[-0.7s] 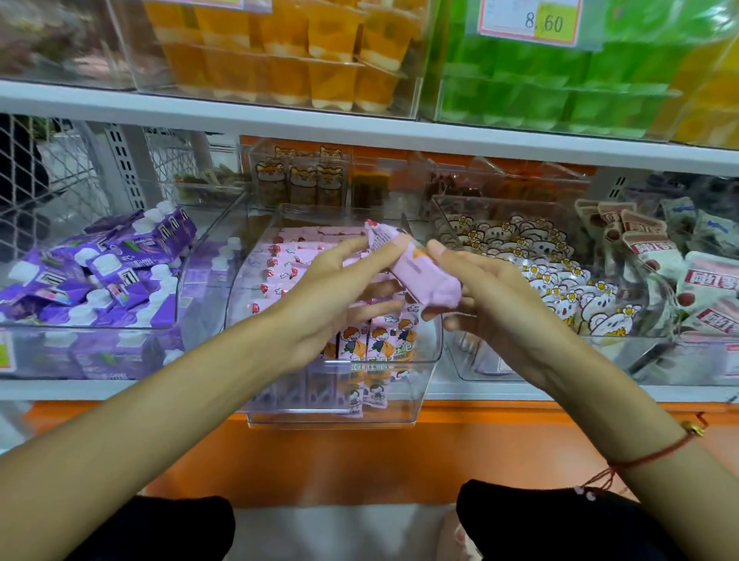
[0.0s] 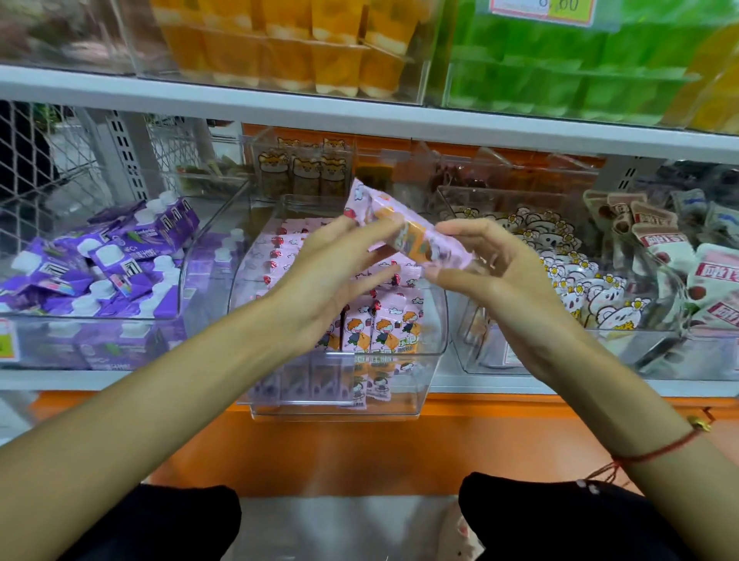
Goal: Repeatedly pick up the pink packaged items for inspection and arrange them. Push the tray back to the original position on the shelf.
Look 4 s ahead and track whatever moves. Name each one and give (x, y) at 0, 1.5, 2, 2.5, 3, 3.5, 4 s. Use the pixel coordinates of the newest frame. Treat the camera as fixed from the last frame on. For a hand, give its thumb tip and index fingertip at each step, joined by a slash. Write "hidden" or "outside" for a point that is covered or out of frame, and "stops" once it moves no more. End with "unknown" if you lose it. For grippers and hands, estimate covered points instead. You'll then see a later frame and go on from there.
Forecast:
pink snack packet: (409, 230) (446, 252) (435, 269) (410, 324) (416, 320) (420, 282) (422, 276)
clear plastic tray of pink packets: (341, 317) (341, 317) (341, 317) (341, 317) (342, 303) (356, 270) (353, 273)
left hand: (400, 224)/(402, 222) (452, 286)/(434, 261) (394, 323)/(396, 294) (301, 241)/(288, 194) (255, 255)/(271, 251) (284, 225)/(294, 229) (285, 262)/(300, 232)
right hand: (424, 270)/(433, 235) (421, 242)/(417, 262) (411, 288)/(443, 250) (408, 294)/(423, 239) (428, 274)/(414, 272) (437, 245)/(425, 246) (385, 325)/(386, 306)

